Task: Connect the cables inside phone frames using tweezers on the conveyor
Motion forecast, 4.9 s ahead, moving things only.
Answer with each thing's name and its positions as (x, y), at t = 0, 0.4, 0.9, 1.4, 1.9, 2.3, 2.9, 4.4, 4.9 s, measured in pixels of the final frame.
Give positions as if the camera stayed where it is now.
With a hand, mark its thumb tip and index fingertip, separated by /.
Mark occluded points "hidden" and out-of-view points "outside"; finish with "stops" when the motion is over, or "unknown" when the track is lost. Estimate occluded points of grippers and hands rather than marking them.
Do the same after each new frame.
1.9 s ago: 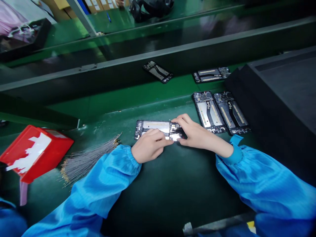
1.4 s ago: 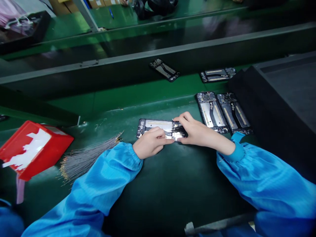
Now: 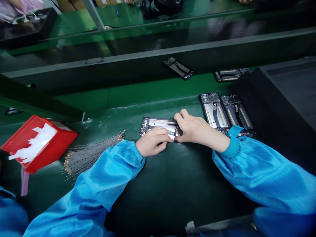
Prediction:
black tweezers: (173, 122) (173, 124) (172, 124) (171, 124) (170, 124) (169, 124) hidden (161, 154) (174, 124)
open phone frame: (163, 129) (162, 130) (162, 129) (161, 129) (161, 129) (165, 127) (155, 86) (166, 83) (166, 83)
open phone frame: (178, 68) (178, 68) (178, 68) (178, 68) (178, 68) (178, 68) (199, 64) (174, 128) (170, 132)
left hand: (166, 141)/(174, 144) (164, 137)/(168, 138) (165, 136)/(167, 138) (165, 135)/(167, 138) (164, 142)/(167, 145) (167, 146)/(168, 147) (169, 118)/(171, 106) (143, 129)/(147, 132) (152, 135)/(157, 135)
right hand: (177, 137)/(177, 123) (176, 138)/(175, 122) (176, 137)/(176, 124) (176, 137)/(176, 123) (176, 138)/(174, 125) (176, 138)/(173, 124) (199, 78)/(207, 70) (154, 157)/(155, 141) (169, 123)/(165, 128)

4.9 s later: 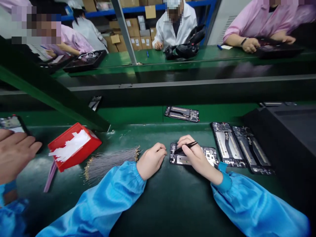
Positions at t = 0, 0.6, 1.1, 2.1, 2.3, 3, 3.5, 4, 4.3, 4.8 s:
black tweezers: (187, 147) (187, 149) (187, 150) (183, 157) (217, 150) (218, 169) (218, 168) (218, 168) (217, 178) (216, 164)
open phone frame: (194, 155) (191, 150) (191, 150) (193, 153) (192, 154) (190, 150) (193, 146) (192, 147) (192, 147) (196, 151)
left hand: (164, 154)/(168, 155) (169, 155)/(169, 157) (169, 156)/(168, 157) (168, 156)/(167, 158) (169, 167)/(170, 166) (182, 166)/(181, 167) (180, 165)/(180, 167) (181, 165)/(181, 167) (181, 165)/(181, 167) (182, 163)/(181, 164)
right hand: (183, 146)/(179, 149) (179, 152)/(179, 150) (178, 152)/(176, 151) (176, 158)/(174, 158) (206, 150)/(205, 152) (205, 169)/(203, 166) (204, 169)/(202, 166) (204, 170)/(202, 168) (203, 174)/(200, 174) (207, 163)/(200, 160)

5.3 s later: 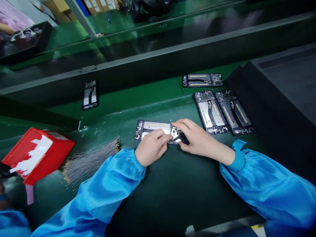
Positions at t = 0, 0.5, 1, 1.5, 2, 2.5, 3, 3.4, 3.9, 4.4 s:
black tweezers: (182, 136) (179, 133) (178, 133) (177, 132) (175, 129) (173, 125) (168, 125) (168, 127) (167, 127) (166, 128)
open phone frame: (159, 132) (158, 131) (157, 132) (155, 132) (153, 132) (152, 133) (150, 133) stops
left hand: (166, 142)/(172, 139) (167, 150)/(176, 146) (161, 143)/(170, 144) (163, 143)/(171, 145) (160, 143)/(168, 144) (161, 146)/(167, 150) (159, 142)/(162, 145) (159, 139)/(162, 141) (160, 138)/(163, 141) (158, 145)/(161, 148)
right hand: (181, 141)/(171, 125) (180, 141)/(171, 122) (180, 141)/(172, 123) (178, 141)/(171, 123) (175, 141)/(171, 122) (173, 141)/(171, 121) (172, 140)/(163, 123) (171, 141)/(165, 126) (172, 140)/(167, 127) (171, 139)/(167, 128)

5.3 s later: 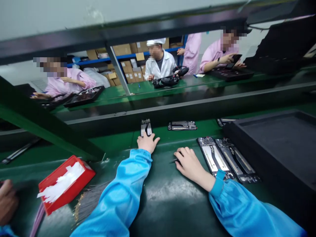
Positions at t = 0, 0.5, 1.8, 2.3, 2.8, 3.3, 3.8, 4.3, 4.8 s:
black tweezers: (176, 160) (170, 169) (174, 173) (177, 170) (177, 169) (176, 169) (172, 178) (205, 167) (211, 188)
open phone frame: (146, 128) (164, 168) (176, 172) (175, 169) stops
left hand: (159, 138)/(154, 135) (136, 194)/(143, 177) (159, 176)/(161, 179) (159, 176)/(160, 179) (160, 177)/(160, 181) (160, 177)/(160, 181) (160, 178)/(160, 182) (168, 191)/(166, 195) (179, 191)/(179, 192)
right hand: (178, 160)/(175, 156) (168, 183)/(166, 174) (168, 175)/(167, 175) (168, 174)/(166, 172) (168, 174)/(165, 172) (168, 174)/(166, 172) (166, 179)/(162, 180) (200, 168)/(198, 168) (198, 190)/(196, 187)

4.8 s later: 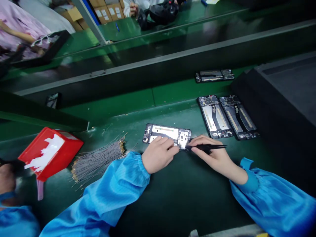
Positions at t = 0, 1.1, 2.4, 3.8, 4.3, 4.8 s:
black tweezers: (207, 147) (207, 159) (187, 141) (180, 138) (180, 136) (178, 134)
open phone frame: (167, 136) (172, 133) (174, 135) (168, 133) (166, 133) (164, 138)
left hand: (174, 151)/(174, 152) (175, 150)/(175, 151) (174, 152)/(184, 150) (171, 149)/(178, 149) (170, 149)/(178, 150) (168, 148)/(174, 151)
right hand: (194, 150)/(191, 147) (194, 156)/(189, 158) (188, 146)/(178, 131) (185, 144)/(176, 129) (182, 145)/(176, 129) (181, 144)/(175, 127)

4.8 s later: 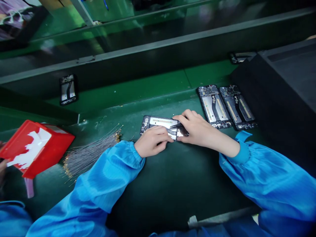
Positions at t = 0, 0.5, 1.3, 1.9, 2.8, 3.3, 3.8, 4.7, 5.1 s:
black tweezers: (177, 126) (175, 127) (174, 131) (197, 116) (165, 139) (175, 133) (175, 124) stops
open phone frame: (164, 128) (160, 129) (160, 129) (163, 114) (163, 73) stops
open phone frame: (214, 107) (214, 107) (214, 107) (211, 105) (170, 131) (186, 127) stops
left hand: (166, 140)/(173, 143) (165, 138)/(172, 140) (165, 140)/(167, 144) (176, 132)/(180, 122) (130, 137)/(131, 133) (147, 131)/(149, 131) (157, 133)/(157, 135) stops
right hand: (179, 136)/(174, 119) (178, 136)/(169, 122) (177, 137)/(172, 125) (196, 115)/(197, 114) (163, 148)/(158, 126) (174, 136)/(170, 124) (168, 127)/(165, 129) stops

